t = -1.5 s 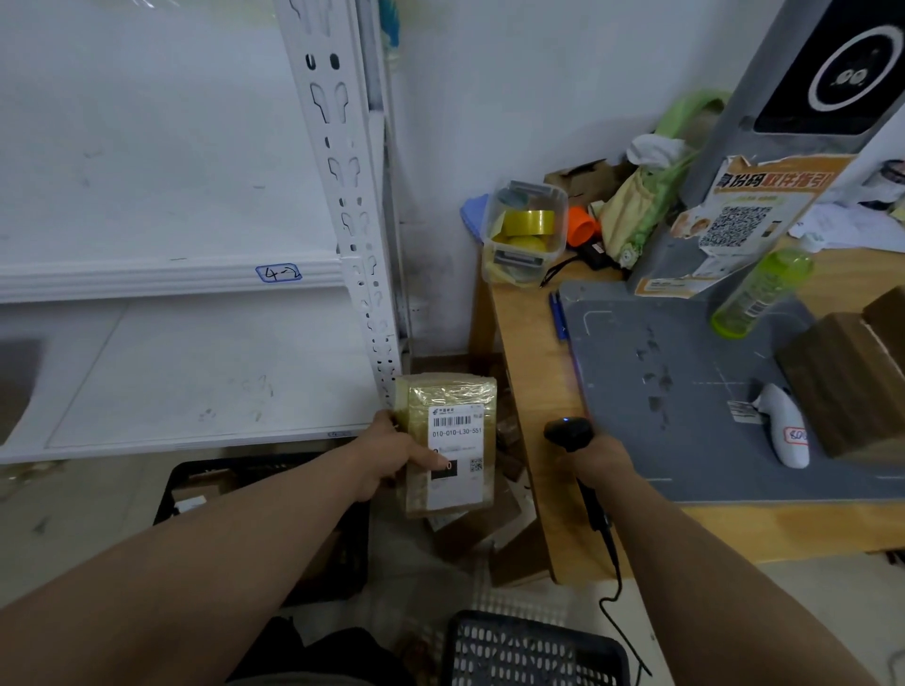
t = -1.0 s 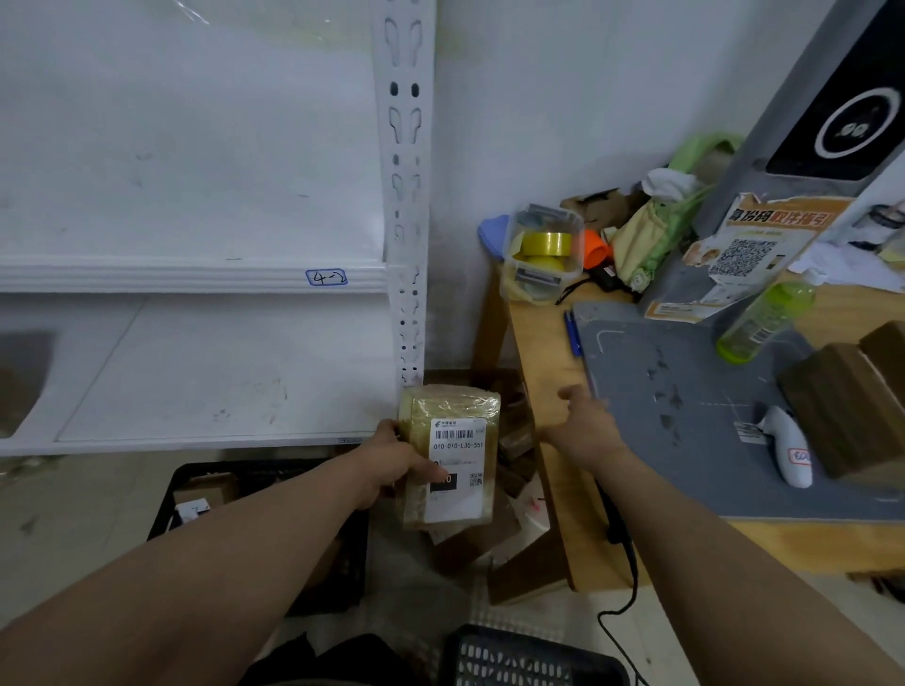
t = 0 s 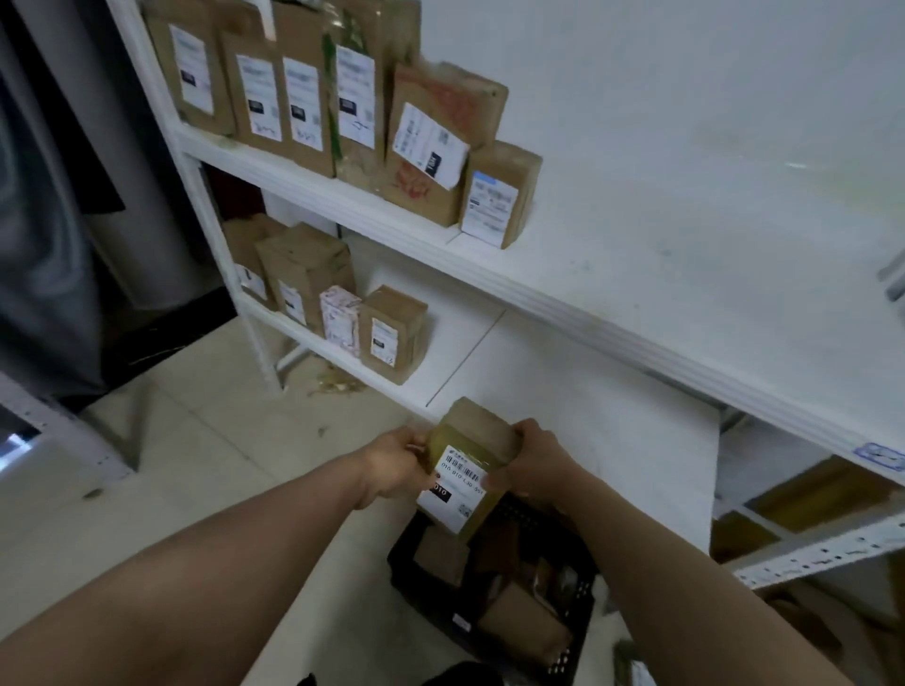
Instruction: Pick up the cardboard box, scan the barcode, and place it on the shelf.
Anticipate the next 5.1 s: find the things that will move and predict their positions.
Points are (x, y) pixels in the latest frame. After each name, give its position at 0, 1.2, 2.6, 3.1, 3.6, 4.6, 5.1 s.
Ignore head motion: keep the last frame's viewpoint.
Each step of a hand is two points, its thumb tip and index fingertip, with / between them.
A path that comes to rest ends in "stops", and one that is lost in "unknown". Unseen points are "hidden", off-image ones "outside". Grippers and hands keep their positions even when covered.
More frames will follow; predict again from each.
small yellow-taped box: (464, 467) (447, 387) (434, 376) stops
large flat brown cardboard box: (523, 622) (523, 622) (523, 622) (513, 616) (518, 634) (500, 482) (544, 452)
left hand: (427, 479)/(432, 449) (356, 455)/(355, 449) (401, 575)/(403, 567) (450, 597)/(455, 587) (437, 600)/(442, 591) (501, 464)/(497, 490) (520, 498)/(534, 467)
right hand: (482, 489)/(507, 439) (445, 376)/(457, 353) (493, 550)/(498, 537) (512, 592)/(517, 561) (502, 612)/(499, 563) (545, 536)/(544, 453) (612, 453)/(624, 443)

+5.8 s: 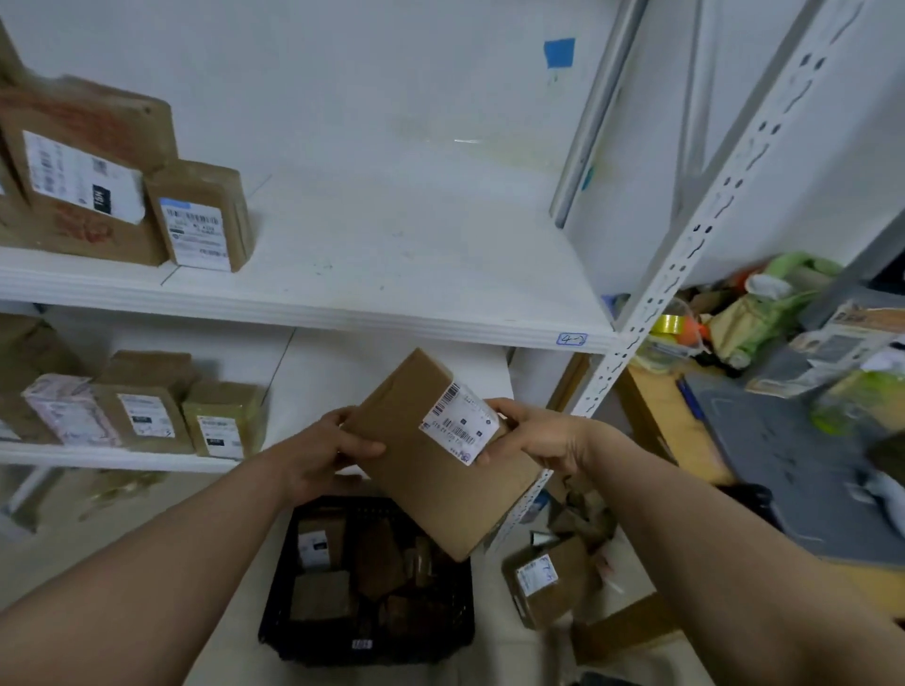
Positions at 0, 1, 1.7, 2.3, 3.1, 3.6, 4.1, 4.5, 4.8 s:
black corded barcode scanner: (752, 502) hidden (777, 514) (783, 481) (773, 469) (769, 470) (762, 497) (803, 557) (803, 557)
large flat brown cardboard box: (441, 453) (640, 495) (665, 494) (643, 484) (633, 482) (633, 486) (634, 499) (627, 496) (594, 504)
left hand: (386, 455)/(379, 412) (614, 477)/(582, 423) (660, 481)/(622, 443) (643, 470)/(600, 448) (635, 468)/(595, 440) (633, 471)/(594, 443) (631, 481)/(595, 450) (625, 482)/(585, 445) (581, 494)/(555, 448)
right hand: (482, 469)/(467, 418) (678, 489)/(625, 433) (744, 497)/(771, 483) (737, 494)/(726, 480) (727, 486)/(713, 468) (728, 485)/(725, 477) (743, 508)/(747, 509) (701, 480)/(698, 433) (628, 491)/(594, 431)

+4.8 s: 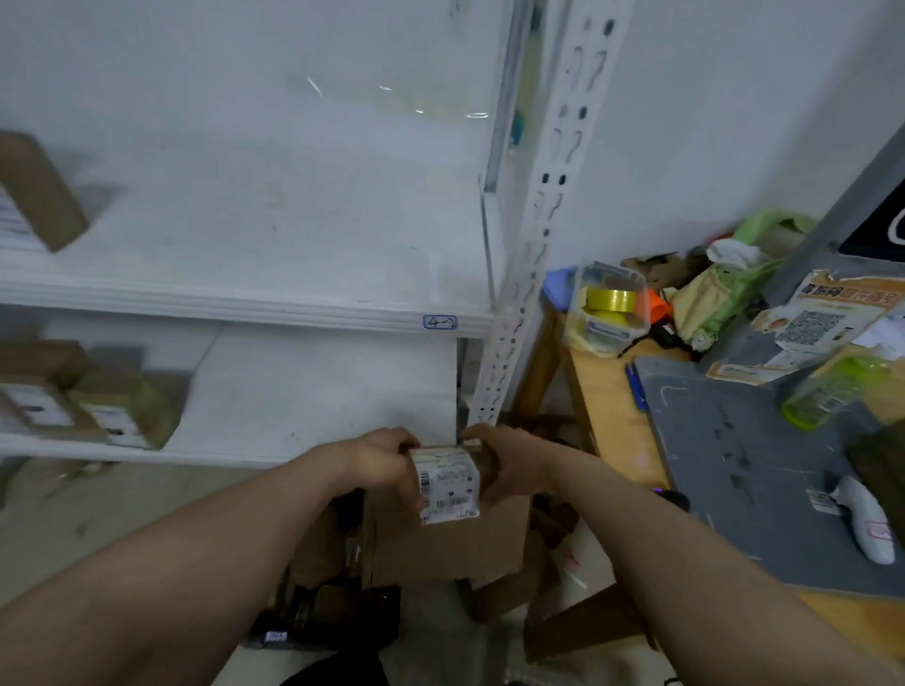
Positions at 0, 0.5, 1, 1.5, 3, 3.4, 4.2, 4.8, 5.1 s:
large flat brown cardboard box: (445, 516) (315, 505) (176, 518) (198, 472) (222, 408) (220, 399) stops
taped cardboard box marked 4-3-4: (248, 584) (248, 584) (248, 584) (248, 584) (248, 584) (248, 584) (241, 586) (264, 582) (240, 556)
left hand: (420, 507)/(419, 448) (193, 518)/(201, 416) outside/(10, 491) (17, 492)/(24, 429) (64, 509)/(69, 494) (76, 569)/(80, 553) (170, 631)/(175, 618) (173, 639)/(172, 637) (139, 581)/(140, 598)
right hand: (483, 503)/(464, 429) (292, 499)/(276, 437) (93, 535)/(107, 445) (114, 455)/(117, 396) (189, 415)/(214, 351) (218, 482)/(240, 442) (233, 601)/(244, 548) (240, 602)/(264, 540) (197, 570)/(222, 561)

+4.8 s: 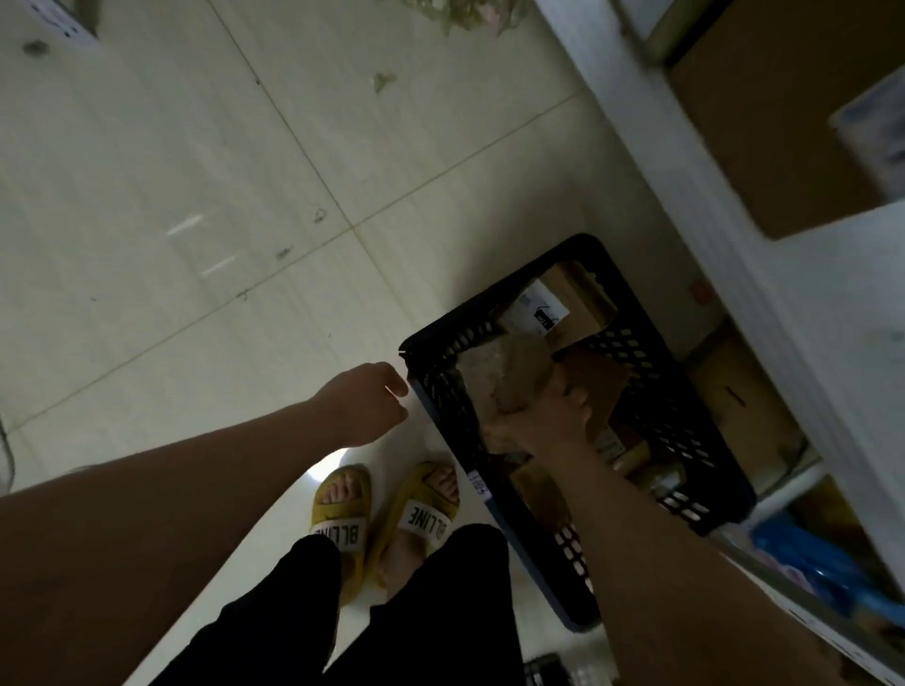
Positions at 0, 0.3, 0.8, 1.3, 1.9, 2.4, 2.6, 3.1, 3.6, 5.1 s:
taped cardboard box marked 4-3-4: (505, 385) (590, 452) hidden hidden hidden hidden hidden hidden hidden hidden
left hand: (402, 410)/(401, 391) (467, 437)/(433, 422) unknown
right hand: (486, 420)/(560, 362) (560, 506)/(568, 460) unknown

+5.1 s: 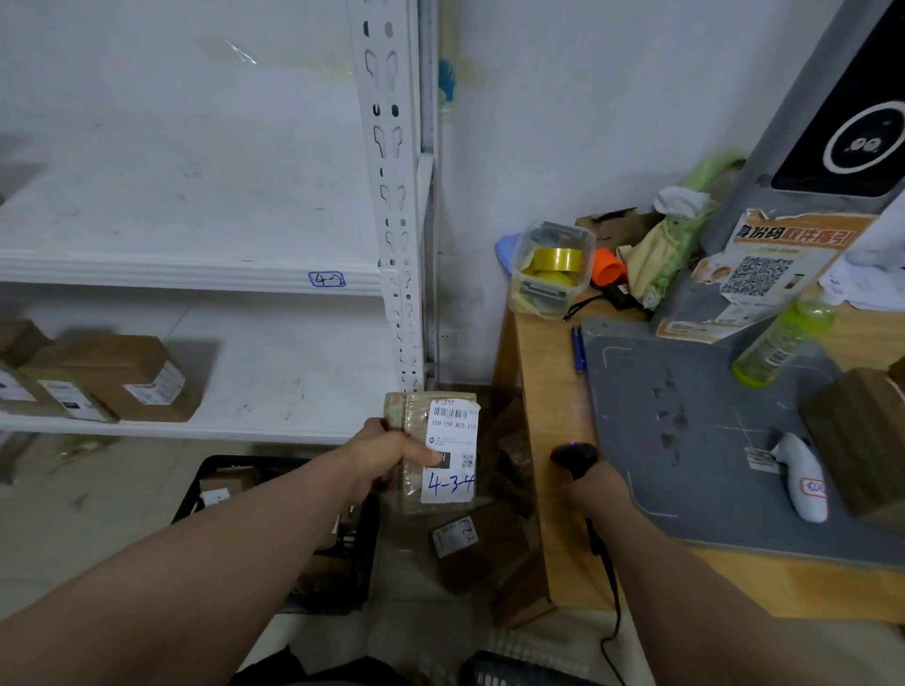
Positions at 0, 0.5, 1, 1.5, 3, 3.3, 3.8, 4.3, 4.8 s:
black corded barcode scanner: (580, 471) (584, 500) stops
taped cardboard box marked 4-3-4: (433, 450) (437, 446) (283, 384) outside hidden hidden hidden hidden hidden
left hand: (443, 466)/(421, 437) (438, 462)/(425, 430) (271, 399)/(297, 366) outside unknown
right hand: (570, 486)/(579, 476) (518, 433)/(554, 405) (293, 337)/(300, 313) outside unknown

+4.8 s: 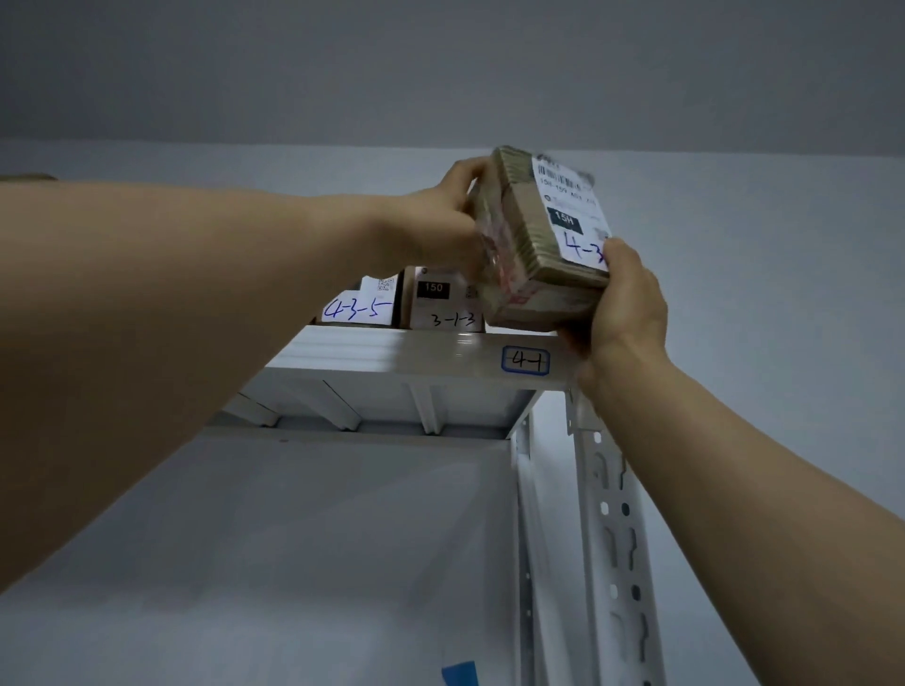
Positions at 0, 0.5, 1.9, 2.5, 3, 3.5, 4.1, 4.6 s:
taped cardboard box marked 4-3-4: (542, 240) (536, 223) (525, 268) (525, 283) hidden hidden hidden hidden
left hand: (478, 277)/(499, 176) (507, 216)/(530, 155) (480, 271)/(462, 207) (475, 315)/(486, 248) outside unknown
right hand: (602, 245)/(586, 256) (573, 178)/(537, 240) (537, 267)/(577, 259) (556, 318)/(555, 329) outside unknown

